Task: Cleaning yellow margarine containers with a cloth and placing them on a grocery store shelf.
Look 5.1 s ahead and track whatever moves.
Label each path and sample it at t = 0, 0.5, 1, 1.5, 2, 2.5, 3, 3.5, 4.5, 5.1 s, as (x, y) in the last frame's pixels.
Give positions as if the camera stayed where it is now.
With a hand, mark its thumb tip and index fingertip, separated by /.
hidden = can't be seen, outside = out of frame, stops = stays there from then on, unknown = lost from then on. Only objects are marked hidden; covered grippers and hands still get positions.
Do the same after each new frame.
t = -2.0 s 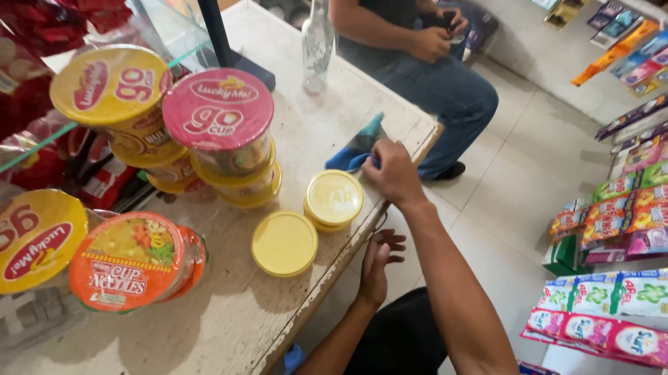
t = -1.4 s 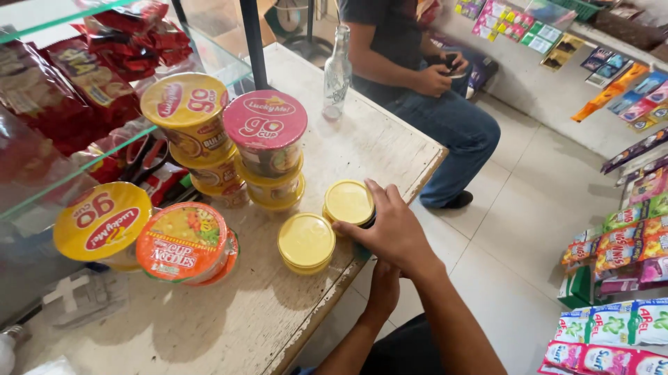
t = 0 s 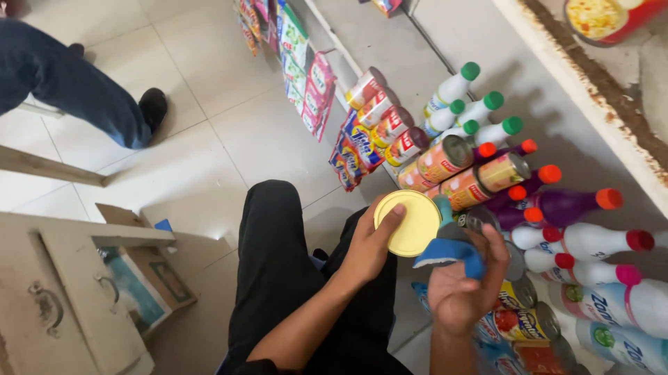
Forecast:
yellow margarine tub: (407, 223) (446, 238) (428, 226) (377, 254) (361, 268) (358, 258) (339, 245) (336, 220) (310, 191) (234, 221)
blue, teal and grey cloth: (453, 246) (493, 234) (470, 203) (390, 209) (349, 226) (344, 218) (308, 197) (262, 206) (243, 213) (187, 239)
left hand: (398, 210)/(407, 200) (454, 219)/(459, 211) (430, 203)/(437, 189) (356, 201)/(368, 191) (302, 222)/(327, 204) (308, 237)/(318, 229) (293, 217)/(298, 206) (267, 237)/(269, 200) (227, 223)/(224, 182) (145, 233)/(180, 208)
right hand: (476, 282)/(487, 228) (496, 253)/(488, 217) (432, 230)/(465, 210) (385, 250)/(390, 229) (369, 263)/(370, 247) (364, 254)/(359, 233) (326, 243)/(340, 220) (305, 218)/(320, 198) (293, 183)/(305, 170) (207, 215)/(216, 198)

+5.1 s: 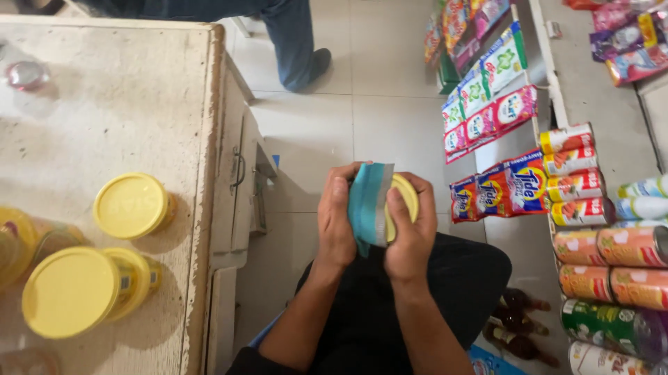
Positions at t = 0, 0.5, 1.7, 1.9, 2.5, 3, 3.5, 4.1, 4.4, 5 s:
yellow margarine tub: (401, 205) (390, 199) (398, 199) (391, 193) (383, 197) (378, 205) (376, 188) (393, 195) (378, 196) (372, 188)
blue, teal and grey cloth: (371, 203) (358, 196) (370, 198) (366, 186) (355, 188) (360, 183) (352, 163) (379, 162) (360, 161) (355, 155)
left hand: (341, 179)/(373, 170) (345, 205)/(350, 168) (370, 208)/(357, 157) (361, 187)/(358, 148) (348, 171)/(366, 150) (356, 172)/(372, 138) (346, 167)/(358, 148) (363, 176)/(374, 154) (353, 173)/(367, 157) (341, 172)/(358, 152)
right hand: (395, 189)/(401, 175) (385, 197)/(401, 180) (385, 194)/(389, 169) (381, 186)/(384, 169) (385, 193)/(375, 172) (379, 195)/(380, 177) (371, 177)/(394, 160) (398, 187)/(411, 177) (376, 198)/(398, 175) (367, 196)/(392, 169)

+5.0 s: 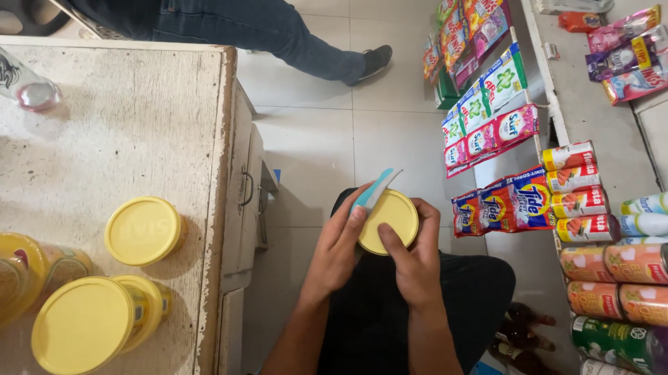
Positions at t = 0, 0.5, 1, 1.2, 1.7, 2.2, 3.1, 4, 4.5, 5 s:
yellow margarine tub: (388, 221) (399, 220) (405, 223) (402, 222) (400, 221) (406, 222) (403, 223) (398, 232) (417, 230) (412, 234)
blue, teal and grey cloth: (374, 192) (384, 193) (392, 194) (388, 193) (386, 192) (393, 192) (389, 194) (376, 201) (393, 198) (394, 201)
left hand: (361, 210)/(376, 187) (370, 212)/(380, 192) (380, 214)/(384, 197) (378, 212)/(382, 195) (376, 212)/(380, 194) (382, 213)/(386, 196) (378, 213)/(385, 192) (360, 214)/(375, 193) (395, 223)/(403, 189) (388, 219)/(399, 190)
right hand: (384, 230)/(408, 201) (393, 223)/(420, 195) (394, 224)/(426, 202) (392, 223)/(420, 198) (392, 221)/(418, 198) (398, 220)/(423, 198) (399, 220)/(420, 197) (401, 222)/(403, 204) (426, 216)/(423, 200) (421, 222)/(419, 204)

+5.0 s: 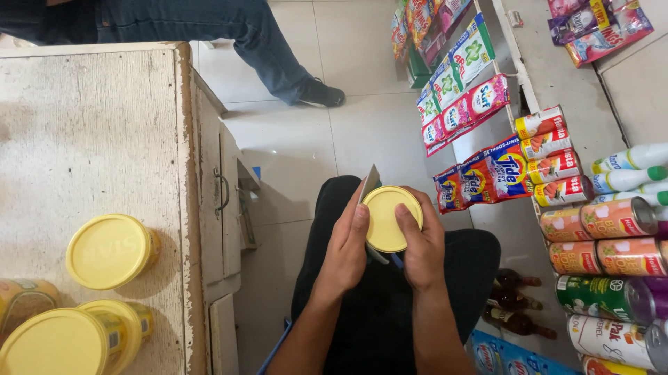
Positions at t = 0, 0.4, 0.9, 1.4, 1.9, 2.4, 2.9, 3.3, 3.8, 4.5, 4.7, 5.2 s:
yellow margarine tub: (391, 219) (393, 217) (399, 227) (415, 242) (407, 240) (414, 245) (411, 241) (409, 240) (414, 243) (412, 241) (414, 241) (443, 239)
blue, teal and grey cloth: (368, 187) (376, 182) (376, 196) (366, 225) (387, 204) (408, 200) (406, 200) (406, 203) (409, 206) (407, 204) (406, 204) (429, 208)
left hand: (364, 208)/(374, 176) (379, 215)/(368, 175) (369, 214)/(372, 179) (393, 218)/(396, 182) (380, 214)/(383, 176) (399, 225)/(406, 186) (402, 226)/(407, 188) (402, 222)/(401, 180) (399, 224)/(406, 186) (398, 223)/(407, 189) (393, 221)/(405, 188) (421, 232)/(426, 196)
right hand: (399, 206)/(395, 187) (402, 206)/(401, 191) (406, 212)/(404, 196) (422, 228)/(417, 213) (419, 228)/(414, 212) (423, 225)/(411, 212) (415, 222)/(401, 207) (395, 237)/(403, 208) (410, 239)/(410, 207) (414, 232)/(409, 207) (417, 231)/(412, 208) (450, 229)/(451, 215)

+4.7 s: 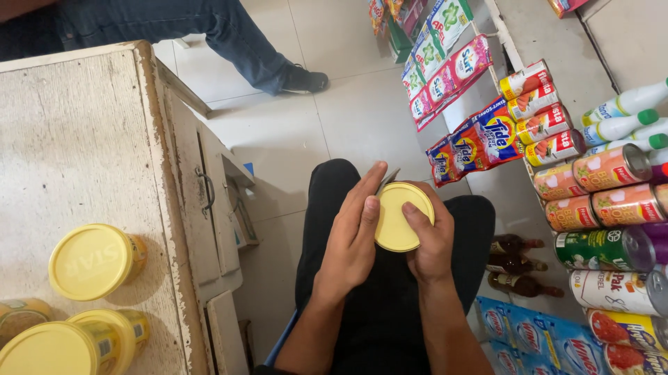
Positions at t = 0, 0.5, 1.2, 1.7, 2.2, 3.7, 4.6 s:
yellow margarine tub: (402, 217) (433, 212) (486, 220) (528, 181) (523, 202) (533, 279) (481, 278)
blue, teal and grey cloth: (387, 180) (413, 182) (481, 173) (513, 145) hidden (511, 235) (509, 242)
left hand: (376, 198)/(386, 164) (406, 206)/(410, 170) (468, 179)/(478, 158) (513, 157)/(514, 137) (522, 152)/(539, 157) (509, 261)/(529, 246) (484, 242)/(525, 228)
right hand: (403, 206)/(397, 184) (438, 201)/(439, 187) (505, 210)/(493, 193) (548, 171)/(540, 162) (542, 203)/(547, 188) (554, 277)/(573, 267) (464, 284)/(503, 243)

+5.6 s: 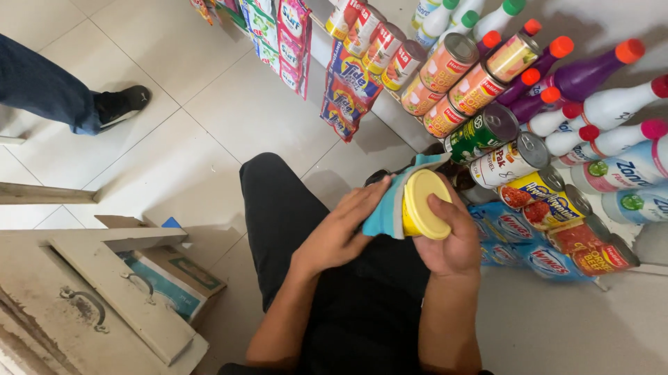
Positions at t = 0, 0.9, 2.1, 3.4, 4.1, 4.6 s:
yellow margarine tub: (425, 205) (403, 179) (418, 179) (413, 195) (403, 209) (379, 226)
blue, teal and grey cloth: (390, 204) (363, 186) (368, 197) (359, 204) (353, 203) (339, 199)
left hand: (380, 225)/(386, 182) (379, 217)/(389, 182) (388, 241)/(397, 197) (373, 243)/(397, 238) (308, 223)/(327, 253) (340, 236)/(360, 217)
right hand: (430, 199)/(426, 171) (402, 184)/(419, 160) (385, 212)/(432, 174) (374, 229)/(419, 182) (383, 249)/(419, 184) (367, 277)/(405, 184)

